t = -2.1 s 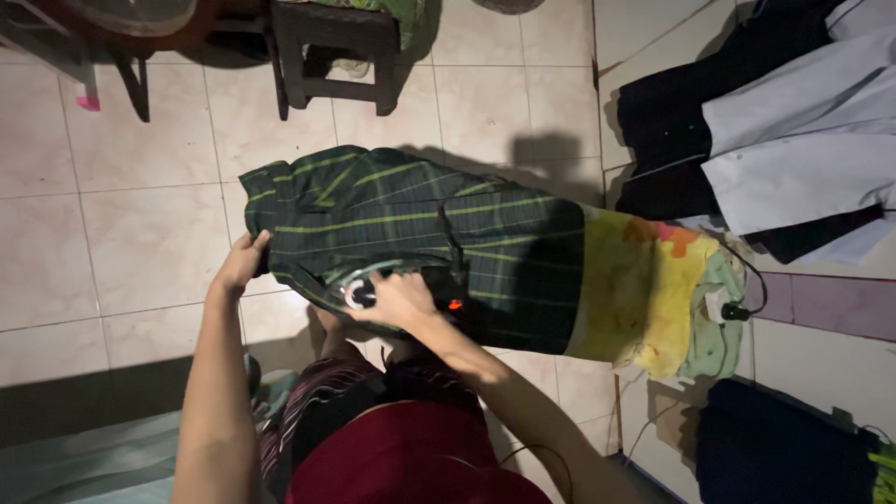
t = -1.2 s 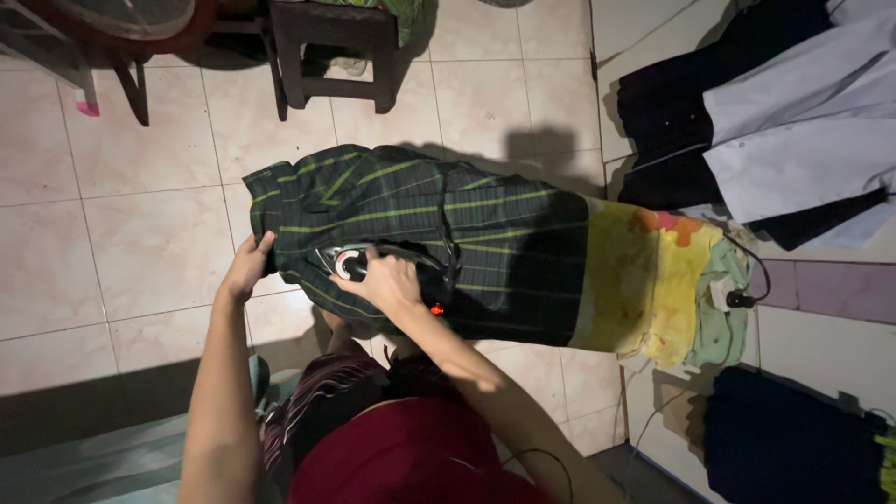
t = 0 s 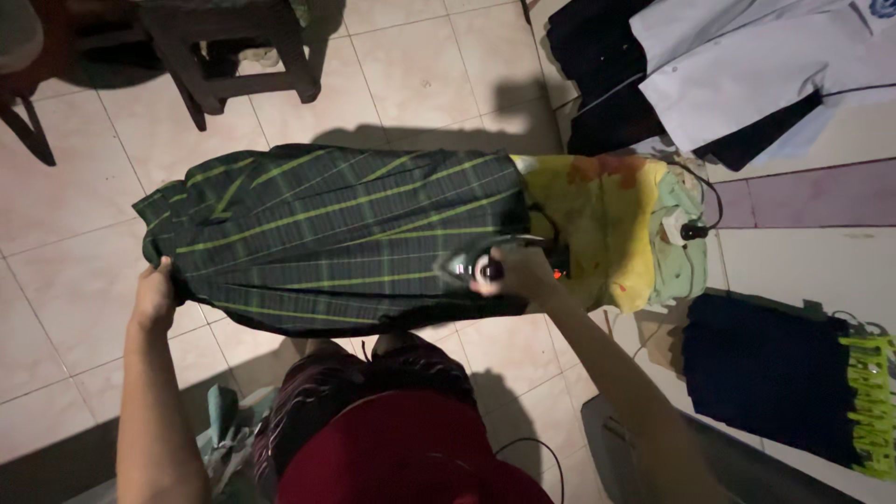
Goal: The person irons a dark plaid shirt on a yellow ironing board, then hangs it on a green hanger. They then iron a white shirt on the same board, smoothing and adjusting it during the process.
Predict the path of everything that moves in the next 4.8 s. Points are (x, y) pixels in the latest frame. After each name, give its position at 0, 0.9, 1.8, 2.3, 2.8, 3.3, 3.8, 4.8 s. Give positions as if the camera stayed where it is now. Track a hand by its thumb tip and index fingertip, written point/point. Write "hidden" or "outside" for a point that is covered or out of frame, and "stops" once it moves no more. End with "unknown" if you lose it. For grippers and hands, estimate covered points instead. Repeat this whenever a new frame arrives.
dark green plaid garment: (347, 238) (347, 228) (347, 235) (356, 234) (395, 221) (397, 225) (356, 233) (353, 236)
black electric iron: (501, 267) (327, 279) (547, 245) (594, 230) (587, 234) stops
left hand: (166, 249)/(185, 250) (166, 247)/(185, 252) (168, 247)/(187, 243) (189, 235)/(193, 232) (339, 231)/(328, 226) (201, 241)/(217, 240) (167, 242)/(176, 245) (167, 246)/(158, 249)
right hand: (472, 286)/(493, 261) (265, 306)/(298, 272) (531, 229)/(555, 224) (582, 172)/(615, 164) (516, 154)/(530, 156) (624, 198)/(618, 195) (531, 266)/(539, 253) (515, 249)/(515, 231)

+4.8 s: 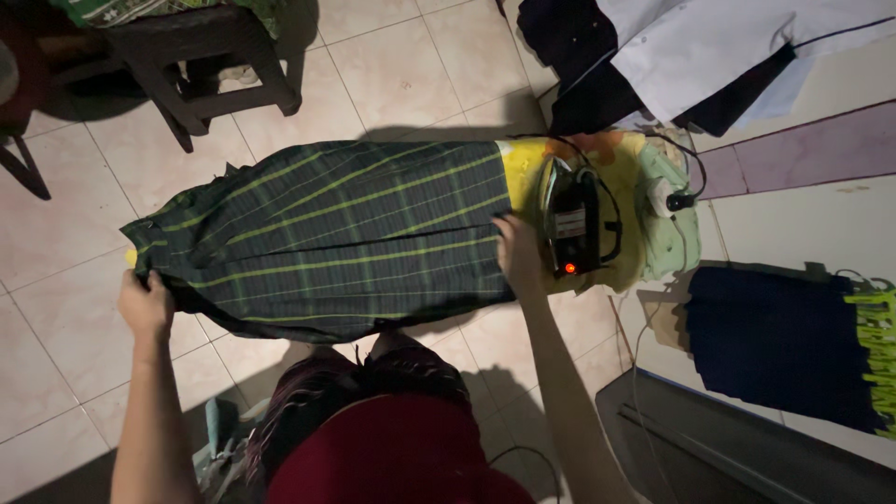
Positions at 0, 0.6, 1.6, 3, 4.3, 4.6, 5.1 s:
black electric iron: (571, 220) (571, 220) (571, 220) (480, 278) (496, 264) (451, 268) (364, 264)
left hand: (155, 266)/(146, 270) (156, 267)/(149, 269) (367, 295)/(377, 260) (380, 288)/(382, 253) (175, 268)/(128, 267) (168, 278)/(161, 284) (162, 281)/(160, 286)
right hand: (500, 238)/(498, 221) (480, 232)/(480, 227) (499, 236)/(501, 230) (471, 276)/(481, 277) (489, 270)/(489, 257) (442, 283)/(451, 267) (333, 273)/(365, 268)

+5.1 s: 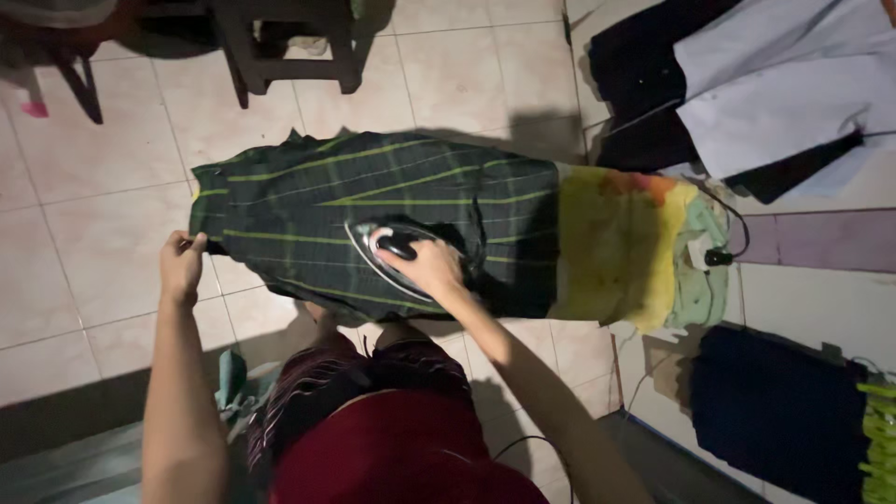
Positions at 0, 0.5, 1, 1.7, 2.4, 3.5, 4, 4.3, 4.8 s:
dark green plaid garment: (384, 221) (395, 219) (400, 222) (388, 229) (378, 234) (370, 239) (371, 237) (373, 237) (381, 239)
black electric iron: (405, 258) (351, 248) (322, 246) (507, 266) (517, 223) (486, 220) (497, 220) (403, 219) (310, 222)
left hand: (205, 232)/(202, 237) (216, 234)/(209, 244) (203, 230)/(216, 245) (220, 233)/(221, 241) (209, 217)/(207, 217) (196, 215)/(202, 213) (195, 213)/(203, 212) (196, 212)/(204, 208) (203, 217)/(210, 212)
right hand: (377, 260)/(405, 262) (315, 259)/(352, 248) (283, 259)/(323, 252) (499, 262)/(513, 254) (507, 225)/(514, 216) (477, 228)/(489, 220) (486, 228)/(496, 216) (386, 238)/(408, 226) (280, 242)/(319, 231)

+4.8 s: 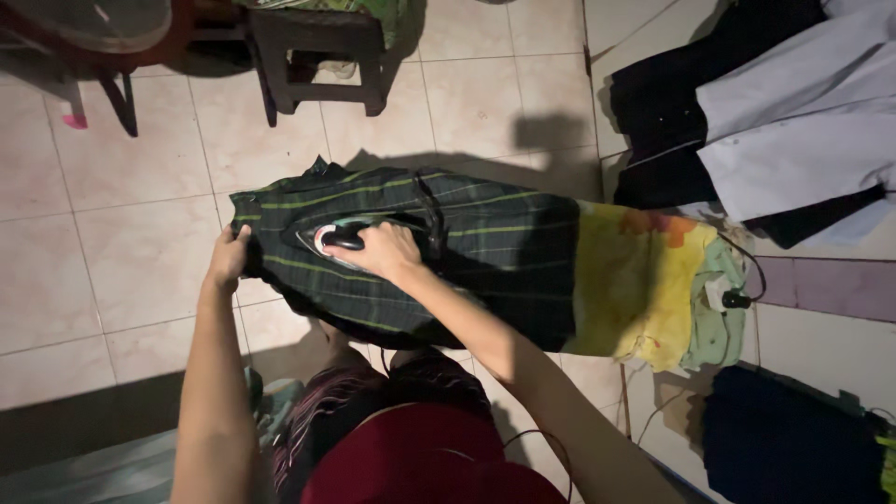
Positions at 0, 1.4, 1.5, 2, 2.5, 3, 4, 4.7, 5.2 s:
dark green plaid garment: (413, 256) (396, 256) (397, 257) (423, 254) (428, 253) (475, 259) (423, 254) (423, 258) (429, 252)
black electric iron: (361, 241) (603, 273) (622, 277) (661, 280) stops
left hand: (248, 226)/(254, 220) (235, 226)/(243, 222) (236, 226)/(244, 221) (283, 261)/(294, 262) (303, 331)/(294, 326) (328, 235)/(325, 238) (252, 231)/(245, 229) (248, 239)/(238, 239) (395, 288)/(402, 263)
right hand: (328, 257)/(362, 248) (598, 253)/(607, 257) (626, 253)/(632, 248) (607, 212)/(613, 207) (553, 191)/(558, 193) (676, 318)/(683, 317) (560, 328)/(598, 307) (567, 310)/(577, 282) (565, 304)/(576, 298)

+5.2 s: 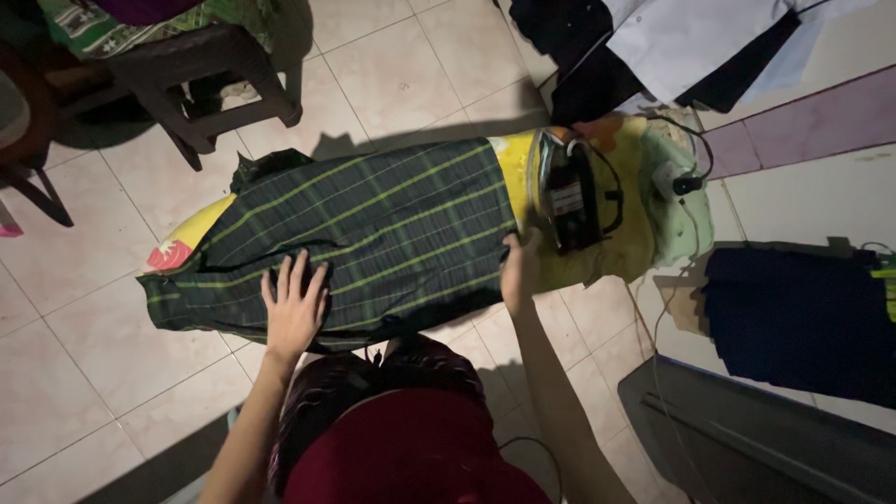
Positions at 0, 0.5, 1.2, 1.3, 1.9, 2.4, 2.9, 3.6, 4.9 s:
dark green plaid garment: (350, 244) (355, 250) (352, 250) (349, 247) (338, 252) (338, 252) (333, 247) (337, 247) (324, 246)
black electric iron: (568, 195) (568, 195) (568, 195) (568, 195) (568, 195) (568, 195) (568, 195) (568, 195) (375, 253)
left hand: (325, 291)/(322, 264) (301, 267)/(291, 254) (197, 263)/(195, 251) (171, 273)/(153, 256) (129, 272)/(115, 275) (327, 281)/(321, 247) (338, 278)/(325, 239) (342, 279)/(326, 235) (291, 275)/(263, 242)
right hand: (510, 249)/(520, 239) (459, 197)/(452, 184) (479, 214)/(488, 204) (478, 212)/(481, 198) (481, 205)/(450, 176) (475, 206)/(456, 186) (488, 198)/(488, 199) (496, 264)/(510, 236) (352, 251)/(387, 256)

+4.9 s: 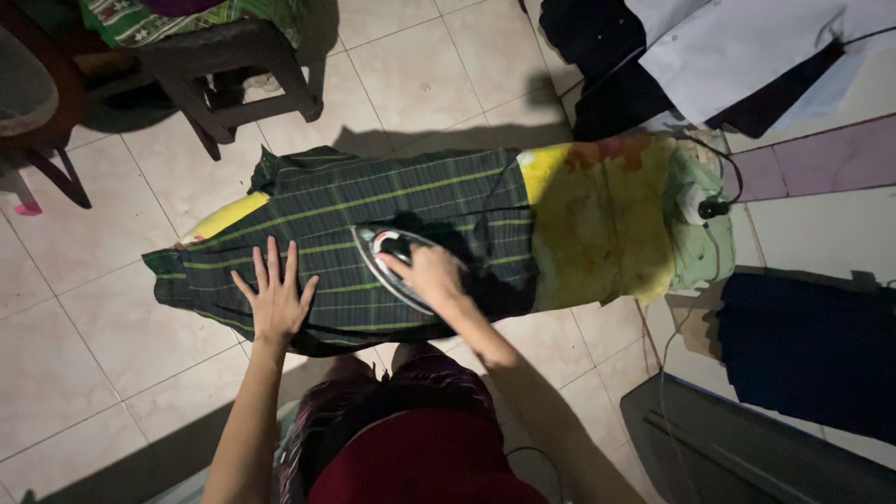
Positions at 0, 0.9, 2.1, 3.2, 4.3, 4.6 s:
dark green plaid garment: (350, 249) (352, 241) (359, 246) (367, 253) (376, 253) (374, 256)
black electric iron: (410, 265) (497, 248) (516, 252) (330, 257) (321, 264) (336, 246)
left hand: (316, 277)/(291, 243) (317, 276)/(291, 241) (320, 276)/(294, 240) (179, 279)/(174, 283) (192, 275)/(190, 277) (193, 275)/(193, 276)
right hand: (380, 257)/(413, 263) (494, 227)/(511, 234) (508, 252)/(518, 246) (301, 271)/(334, 248) (295, 281)/(325, 255) (308, 244)/(341, 235)

